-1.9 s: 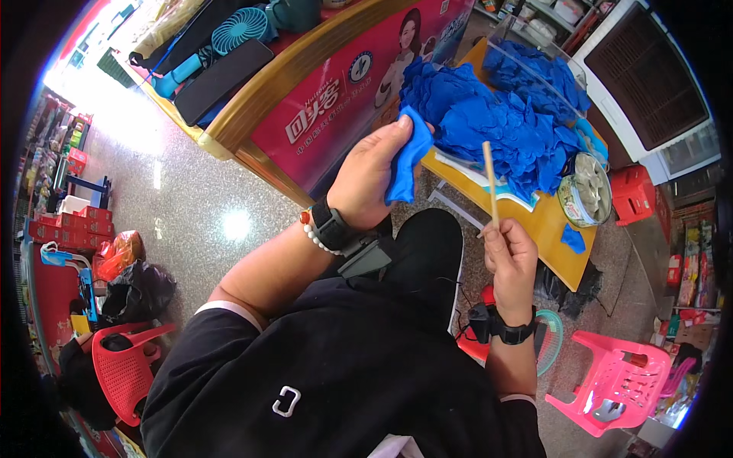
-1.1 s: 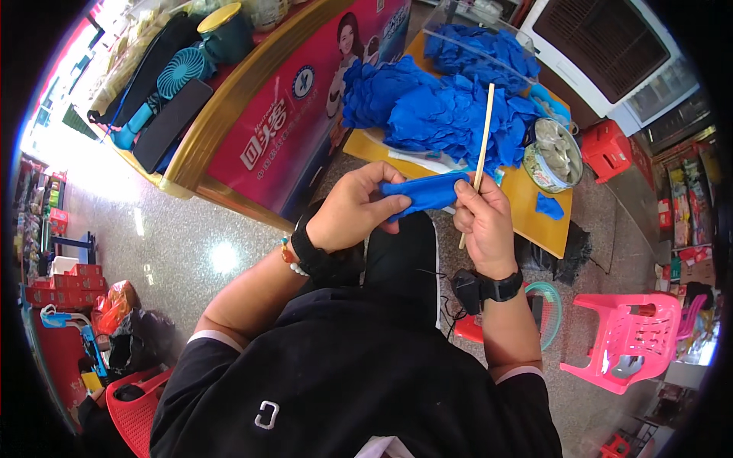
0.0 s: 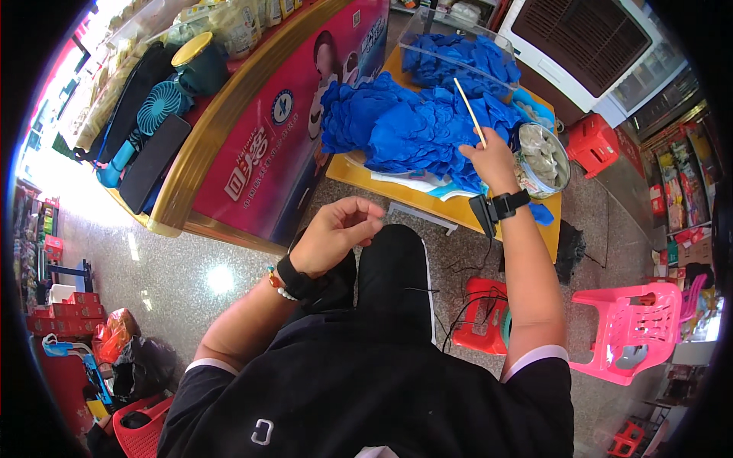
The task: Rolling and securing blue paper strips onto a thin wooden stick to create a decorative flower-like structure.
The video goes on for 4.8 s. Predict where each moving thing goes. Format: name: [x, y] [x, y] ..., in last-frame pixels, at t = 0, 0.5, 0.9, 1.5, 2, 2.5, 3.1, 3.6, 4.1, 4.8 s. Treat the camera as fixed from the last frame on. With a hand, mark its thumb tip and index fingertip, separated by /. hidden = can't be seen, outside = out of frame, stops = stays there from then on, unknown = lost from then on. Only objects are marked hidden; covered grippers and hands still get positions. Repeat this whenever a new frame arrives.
thin wooden stick: [474, 119] [421, 109] [406, 113] [472, 124] [450, 174] [449, 173] [438, 181] [433, 190] [419, 194] [391, 206]
blue petal-shaped piece: hidden hidden hidden [424, 120] [402, 202] [402, 215] [397, 239] [390, 249] [384, 247] [410, 235]
left hand: [378, 224]/[381, 216] [375, 224]/[380, 217] [361, 223]/[366, 216] [378, 194]/[384, 186] [388, 204]/[394, 209] [381, 215]/[370, 232] [387, 218]/[393, 206] [391, 224]/[393, 221] [390, 222]/[395, 226] [390, 216]/[392, 210]
right hand: [463, 148]/[476, 137] [413, 136]/[432, 126] [415, 131]/[416, 131] [456, 133]/[457, 133] [443, 197]/[431, 193] [421, 208]/[427, 216] [408, 216]/[413, 217] [403, 233]/[413, 237] [392, 244]/[403, 242] [402, 233]/[402, 218]

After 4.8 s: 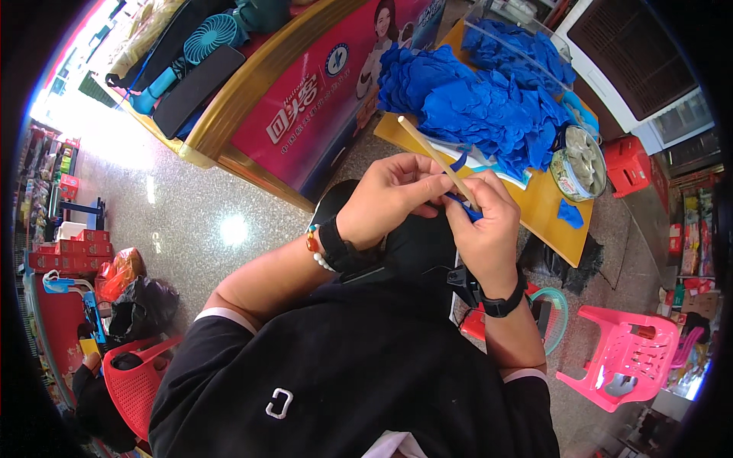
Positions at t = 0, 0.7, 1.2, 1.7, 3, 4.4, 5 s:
thin wooden stick: [447, 169] [515, 162] [515, 163] [510, 162] [503, 162] [487, 171] [483, 175]
blue petal-shaped piece: [462, 202] [462, 181] [463, 184] [460, 183] [454, 193] [434, 196] [432, 200]
left hand: [448, 177]/[447, 173] [441, 195]/[445, 196] [444, 197]/[436, 199] [449, 197]/[432, 203] [446, 198]/[434, 199] [448, 174]/[453, 165] [451, 173]/[457, 168]
right hand: [452, 199]/[456, 183] [475, 184]/[471, 185] [471, 188]/[464, 181] [462, 192]/[456, 182] [463, 194]/[449, 181] [444, 200]/[446, 199] [439, 209]/[442, 208]

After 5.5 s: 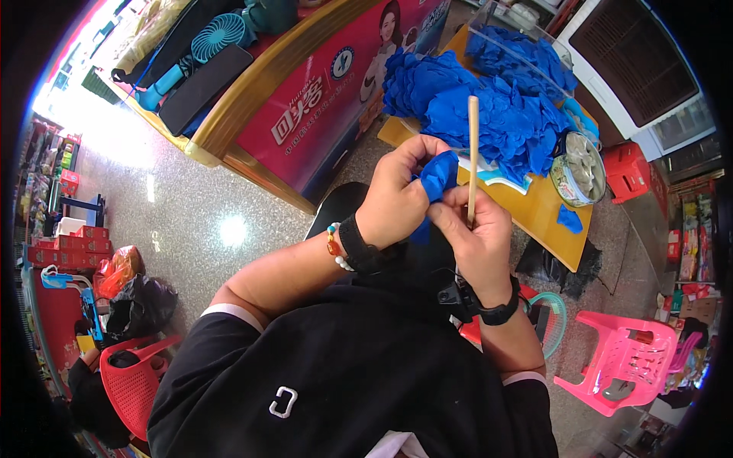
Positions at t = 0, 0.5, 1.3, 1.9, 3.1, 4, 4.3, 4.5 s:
thin wooden stick: [473, 177] [505, 158] [523, 165] [528, 161] [499, 169] [497, 163] stops
blue petal-shaped piece: [436, 181] [465, 208] [454, 201] [467, 215] [449, 180] [461, 198] [465, 200] [455, 183]
left hand: [449, 167]/[449, 161] [462, 195]/[466, 210] [451, 177]/[461, 164] [457, 226]/[467, 217] [448, 170]/[448, 165] [450, 183]/[460, 178] [457, 193]/[458, 182] [450, 177]/[445, 169]
right hand: [431, 209]/[450, 211] [473, 187]/[474, 188] [477, 187]/[472, 183] [485, 179]/[482, 179] [462, 194]/[462, 194] [469, 185]/[467, 184] stops

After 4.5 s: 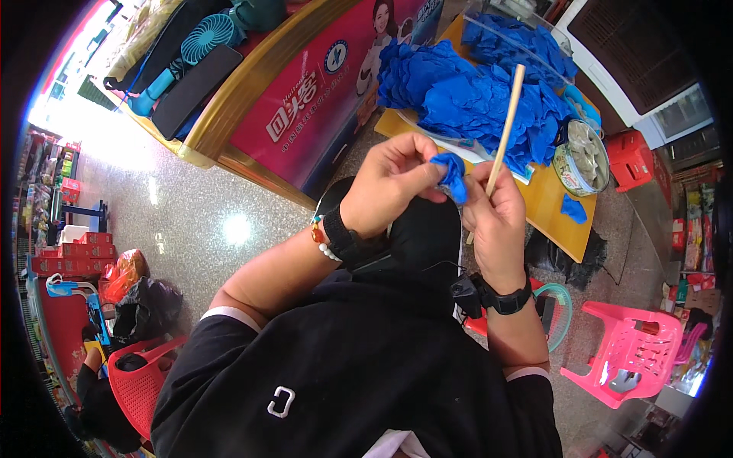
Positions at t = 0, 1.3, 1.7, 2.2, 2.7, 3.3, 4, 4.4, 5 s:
thin wooden stick: [500, 152] [524, 154] [516, 150] [495, 149] [473, 172] [516, 155] [511, 139] [546, 143] [495, 144]
blue petal-shaped piece: [452, 175] [460, 192] [456, 195] [454, 158] [452, 172] [455, 167] [444, 190] [447, 246] [439, 204]
left hand: [447, 169]/[441, 161] [452, 183]/[449, 172] [456, 243]/[444, 243] [448, 168]/[460, 177] [441, 160]/[468, 162] [447, 160]/[472, 152] [446, 208]/[453, 197] [437, 253]/[431, 248] [440, 226]/[433, 222]
right hand: [469, 182]/[468, 178] [488, 172]/[486, 178] [478, 176]/[475, 173] [462, 178]/[463, 178] [435, 203]/[437, 195] [470, 183]/[472, 175] [473, 180]/[472, 186] [498, 166]/[495, 170] [454, 186]/[455, 193]

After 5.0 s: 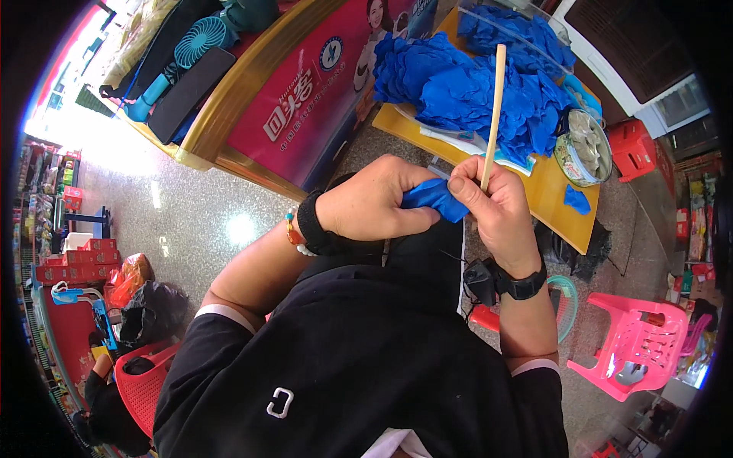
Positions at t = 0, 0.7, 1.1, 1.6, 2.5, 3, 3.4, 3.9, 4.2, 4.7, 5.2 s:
thin wooden stick: [493, 135] [503, 127] [519, 142] [517, 145] [475, 135] [446, 165] [450, 171] [451, 174] [458, 176] [455, 167] [458, 176]
blue petal-shaped piece: [438, 198] [442, 189] [453, 167] [451, 169] [401, 117] [403, 110] [421, 132] [427, 144] [429, 153] [424, 138] [432, 139]
left hand: [439, 220]/[432, 217] [440, 208]/[432, 219] [449, 206]/[460, 198] [431, 158]/[441, 164] [385, 106]/[425, 102] [383, 98]/[432, 92] [423, 136]/[454, 133] [417, 135]/[442, 137] [423, 140]/[447, 154] [419, 143]/[432, 145] [424, 137]/[443, 153]
right hand: [452, 179]/[453, 186] [474, 156]/[462, 171] [467, 171]/[463, 175] [464, 176]/[460, 171] [485, 172]/[463, 166] [469, 198]/[458, 185] [465, 194]/[451, 183] [463, 194]/[452, 186] [468, 193]/[457, 184] [471, 186]/[462, 177] [470, 197]/[456, 195]

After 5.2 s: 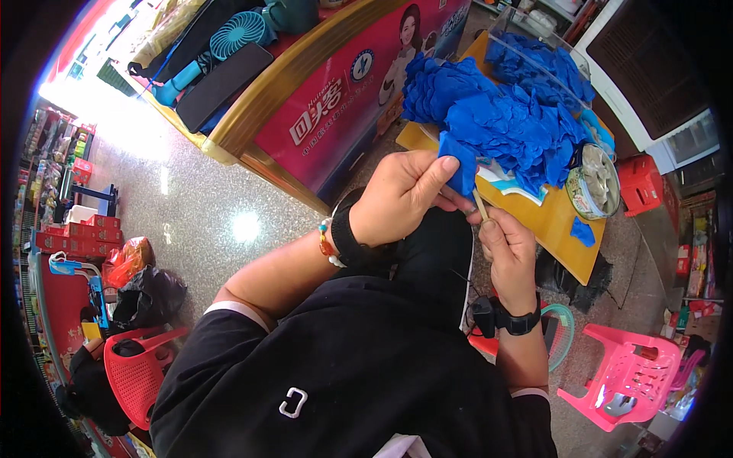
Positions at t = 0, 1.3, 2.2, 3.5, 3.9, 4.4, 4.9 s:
blue petal-shaped piece: [459, 164] [446, 158] [457, 151] [460, 146] [471, 157] [472, 161] [470, 165]
left hand: [454, 162]/[467, 178] [433, 140]/[460, 146] [437, 126]/[469, 133] [446, 124]/[477, 135] [451, 126]/[485, 145] [455, 134]/[486, 155] [458, 148]/[481, 162]
right hand: [487, 222]/[473, 218] [481, 222]/[466, 221] [482, 227]/[464, 230] [490, 219]/[472, 222] stops

